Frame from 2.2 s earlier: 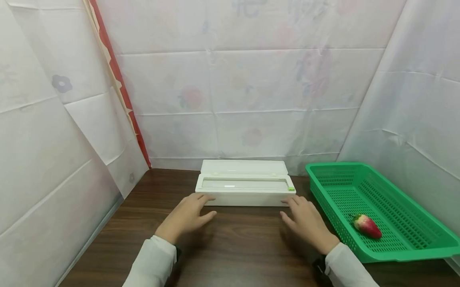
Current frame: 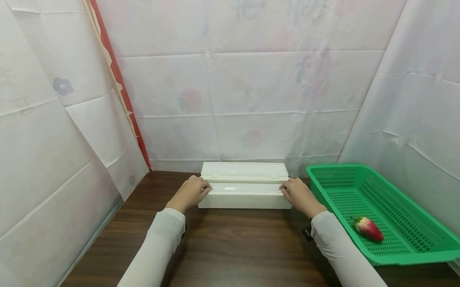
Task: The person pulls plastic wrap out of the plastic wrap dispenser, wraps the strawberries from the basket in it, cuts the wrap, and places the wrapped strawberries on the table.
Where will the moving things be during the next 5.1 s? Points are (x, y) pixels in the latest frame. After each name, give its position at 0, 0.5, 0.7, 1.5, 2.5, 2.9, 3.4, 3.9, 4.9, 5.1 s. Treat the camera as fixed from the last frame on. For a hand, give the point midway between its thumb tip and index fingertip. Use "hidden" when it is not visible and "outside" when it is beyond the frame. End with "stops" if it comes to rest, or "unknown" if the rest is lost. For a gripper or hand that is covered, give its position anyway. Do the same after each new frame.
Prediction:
left hand: (205, 191) (204, 190) (204, 189) (206, 190) (205, 185) (205, 183) (204, 181) (203, 179) (202, 174) (202, 173)
right hand: (275, 191) (276, 190) (277, 190) (276, 190) (276, 185) (277, 183) (278, 180) (278, 179) (281, 175) (281, 174)

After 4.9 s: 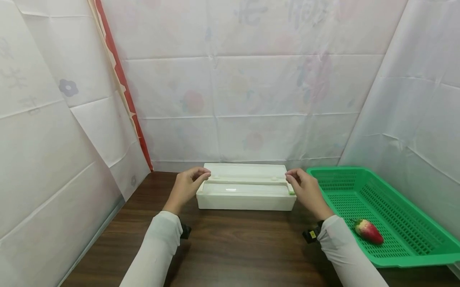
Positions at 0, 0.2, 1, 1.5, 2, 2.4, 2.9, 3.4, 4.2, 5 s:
left hand: (203, 175) (203, 174) (202, 172) (202, 170) (201, 169) (201, 169) (201, 169) (200, 168) stops
right hand: (281, 176) (282, 176) (284, 174) (285, 173) (286, 171) (287, 171) (288, 170) (289, 169) stops

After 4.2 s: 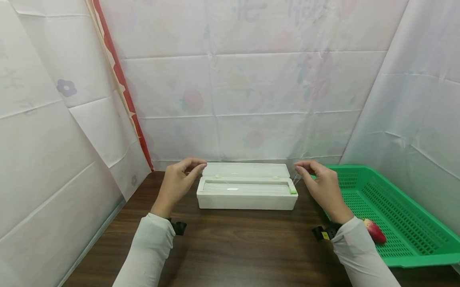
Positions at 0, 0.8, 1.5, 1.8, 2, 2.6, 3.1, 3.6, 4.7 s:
right hand: (291, 167) (292, 167) (295, 166) (296, 166) (296, 166) (298, 167) (299, 167) (301, 166) (304, 166)

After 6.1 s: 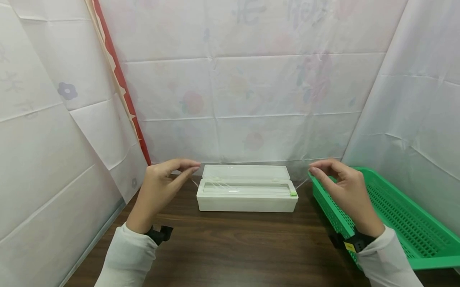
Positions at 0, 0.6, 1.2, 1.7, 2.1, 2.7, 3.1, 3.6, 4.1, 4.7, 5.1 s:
clear plastic wrap sheet: (252, 179) (252, 184) (252, 191) (253, 201) (252, 211) (252, 220) (251, 226) (250, 230) (249, 235) (249, 237) (249, 239)
left hand: (190, 169) (190, 180) (190, 189) unknown
right hand: (306, 172) (308, 179) (308, 187) (305, 198) (305, 209) (299, 230) (294, 238) (292, 250) (289, 259) (290, 262) (290, 269)

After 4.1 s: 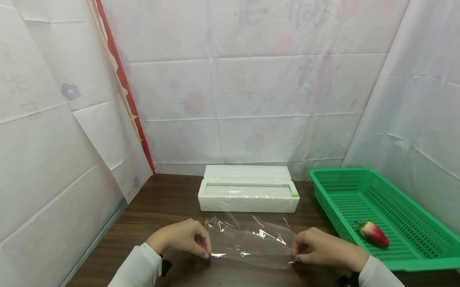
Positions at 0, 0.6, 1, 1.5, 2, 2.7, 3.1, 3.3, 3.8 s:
left hand: (202, 258) (200, 261) (199, 262) (199, 261) (202, 255) (202, 233) (201, 224) (199, 223) (195, 220)
right hand: (290, 259) (291, 263) (291, 270) (289, 269) (289, 270) (288, 251) (289, 244) (294, 235) (307, 219)

